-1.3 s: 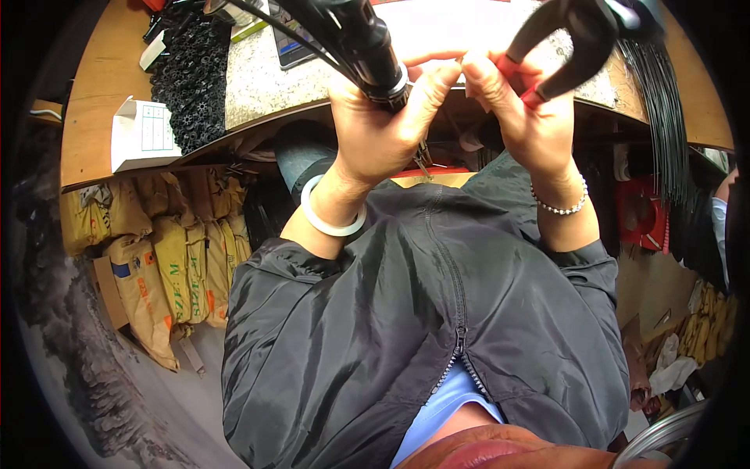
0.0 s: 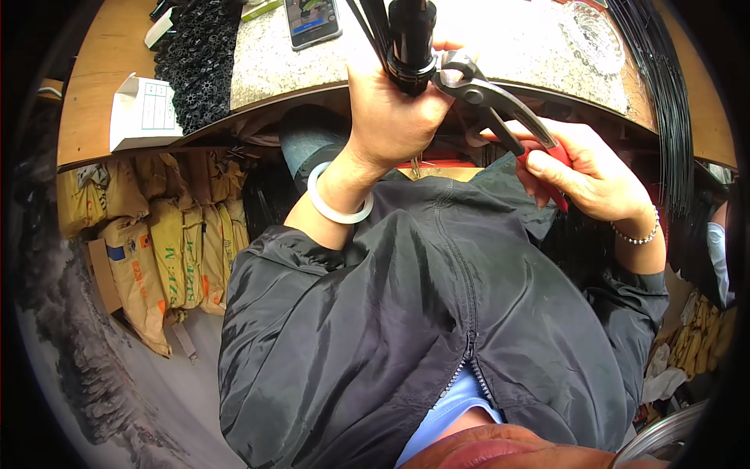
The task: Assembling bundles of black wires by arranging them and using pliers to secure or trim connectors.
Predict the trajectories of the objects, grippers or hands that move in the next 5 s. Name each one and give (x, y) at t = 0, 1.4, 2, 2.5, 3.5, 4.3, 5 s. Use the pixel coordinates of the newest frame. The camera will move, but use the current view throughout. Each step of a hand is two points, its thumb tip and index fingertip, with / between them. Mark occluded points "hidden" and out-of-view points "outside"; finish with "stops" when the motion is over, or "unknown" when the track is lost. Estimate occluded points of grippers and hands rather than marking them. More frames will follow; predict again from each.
black umbrella rib bundle with plastic runner: (411, 73) (409, 58) (405, 57) (364, 42) (384, 52) (388, 53) (377, 48)
red-handled pincer pliers: (513, 125) (499, 186) (494, 180) (497, 18) (497, 95) (505, 88) (503, 94)
left hand: (451, 70)/(450, 47) (467, 49)/(474, 14) (453, 56)/(467, 23) (420, 28)/(431, 6) (433, 38)/(446, 35) (421, 47)/(435, 23) (430, 55)/(445, 26)
right hand: (526, 159)/(493, 137) (446, 72)/(464, 55) (432, 70)/(448, 52) (479, 66)/(455, 38) (520, 134)/(490, 101) (525, 126)/(520, 121) (523, 121)/(493, 100)

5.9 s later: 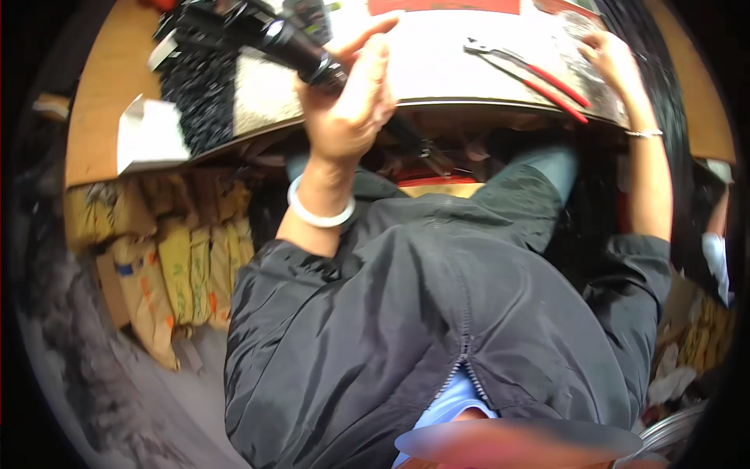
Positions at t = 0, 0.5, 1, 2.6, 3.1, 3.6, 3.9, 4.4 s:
black umbrella rib bundle with plastic runner: (325, 73) (314, 82) (387, 90) (371, 83) (330, 77) (343, 77) (354, 86) (355, 89)
red-handled pincer pliers: (527, 75) (527, 75) (527, 75) (527, 75) (513, 67) (495, 118) (477, 119) (477, 125)
left hand: (378, 50)/(389, 23) (371, 51)/(381, 26) (447, 77)/(450, 72) (424, 74)/(426, 36) (376, 56)/(379, 12) (382, 63)/(381, 29) (397, 64)/(402, 35) (395, 85)/(402, 38)
right hand: (574, 44)/(579, 36) (579, 35)/(585, 35) (505, 75)/(501, 63) (424, 80)/(434, 39) (526, 81)/(533, 70) (529, 127)/(517, 144) (506, 155)/(517, 160) (518, 151)/(505, 148)

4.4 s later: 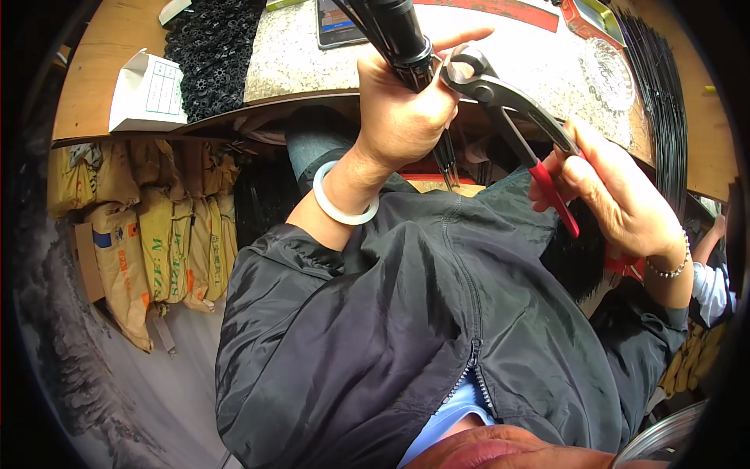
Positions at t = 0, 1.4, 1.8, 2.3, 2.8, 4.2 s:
black umbrella rib bundle with plastic runner: (412, 66) (415, 73) (424, 75) (422, 70) (410, 62) (441, 89)
red-handled pincer pliers: (527, 131) (538, 116) (548, 120) (544, 117) (531, 123) (554, 145)
left hand: (457, 72)/(474, 28) (472, 67)/(474, 57) (473, 76)/(477, 43) (474, 69)/(476, 42) (469, 55)/(482, 37) (478, 87)/(482, 80)
right hand: (570, 166)/(551, 160) (584, 159)/(575, 123) (592, 160)/(581, 104) (578, 158)/(566, 107) (572, 160)/(553, 135) (594, 174)/(570, 153)

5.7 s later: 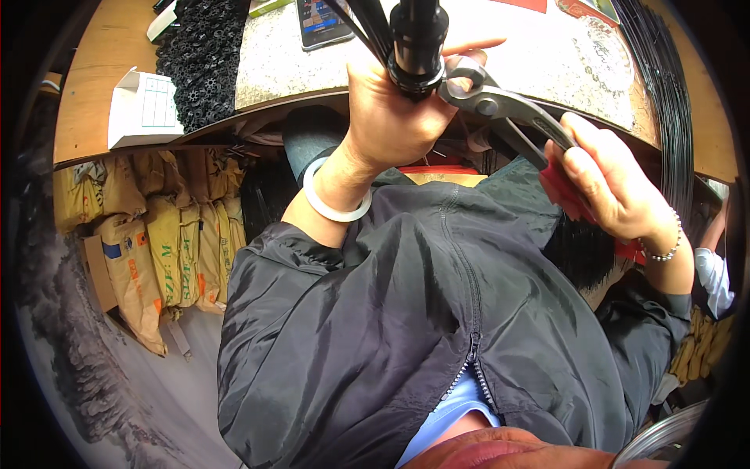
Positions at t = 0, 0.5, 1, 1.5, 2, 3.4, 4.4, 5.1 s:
black umbrella rib bundle with plastic runner: (416, 76) (379, 53) (375, 56) (385, 67) (434, 75) (417, 70) (416, 77) (415, 78)
red-handled pincer pliers: (527, 129) (532, 72) (553, 74) stops
left hand: (465, 78)/(478, 35) (438, 40)/(448, 14) (433, 46)/(436, 20) (455, 53)/(460, 33) (497, 68)/(501, 44) (474, 60)/(477, 27) (463, 77)/(479, 38) (465, 74)/(475, 38)
right hand: (566, 159)/(537, 145) (548, 109)/(548, 104) (592, 52)/(598, 46) (600, 49)/(605, 49) (556, 69)/(541, 69) (446, 74)/(468, 53) (450, 76)/(463, 61) (443, 79)/(462, 63)

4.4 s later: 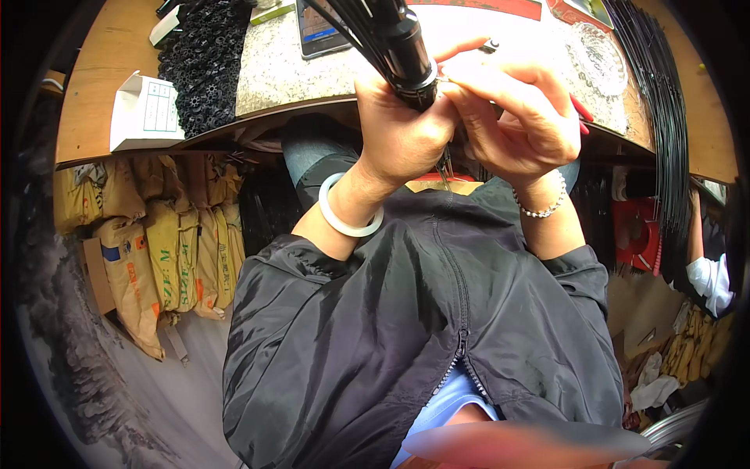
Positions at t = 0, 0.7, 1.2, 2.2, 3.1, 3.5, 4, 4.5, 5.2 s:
black umbrella rib bundle with plastic runner: (415, 87) (413, 87) (415, 89) (400, 102) (339, 106) (362, 94) (388, 92) (403, 95) (401, 93)
red-handled pincer pliers: (572, 102) (572, 102) (572, 102) (572, 102) (529, 73) (547, 96) (490, 140) (511, 137) (495, 143)
left hand: (459, 86)/(475, 49) (461, 83)/(471, 49) (455, 82)/(469, 46) (460, 90)/(459, 80) (386, 80)/(378, 72) (417, 74)/(415, 68) (436, 86)/(430, 59) (442, 97)/(444, 67) (463, 86)/(451, 68)
right hand: (447, 86)/(459, 72) (440, 89)/(458, 73) (439, 86)/(451, 77) (474, 88)/(468, 94) (542, 92)/(552, 83) (568, 133)/(548, 131) (538, 182)/(544, 176) (557, 184)/(562, 179) (518, 175)/(518, 177)

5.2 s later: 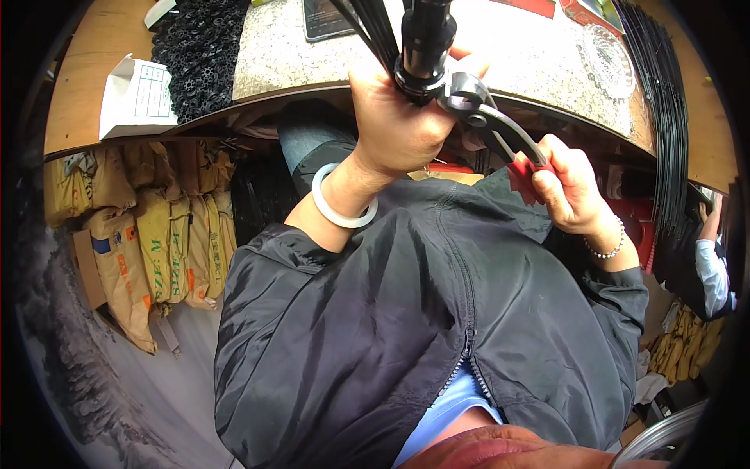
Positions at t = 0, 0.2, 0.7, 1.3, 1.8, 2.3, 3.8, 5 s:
black umbrella rib bundle with plastic runner: (420, 81) (420, 80) (425, 76) (424, 75) (427, 78) (394, 67) (410, 67) (415, 72)
red-handled pincer pliers: (510, 138) (511, 136) (500, 132) (503, 132) (511, 158) (526, 68) (557, 82) (557, 82)
left hand: (486, 79)/(475, 59) (480, 77)/(469, 59) (473, 72)/(465, 52) (476, 76)/(460, 54) (483, 83)/(460, 62) (456, 54)/(447, 40) (469, 59)/(471, 31) (464, 60)/(470, 34)
right hand: (531, 173)/(529, 174) (529, 170)/(522, 168) (517, 164)/(513, 169) (526, 159)/(526, 173) (555, 167)/(548, 199) (541, 99)/(550, 95) (442, 72)/(457, 55) (443, 71)/(461, 56)

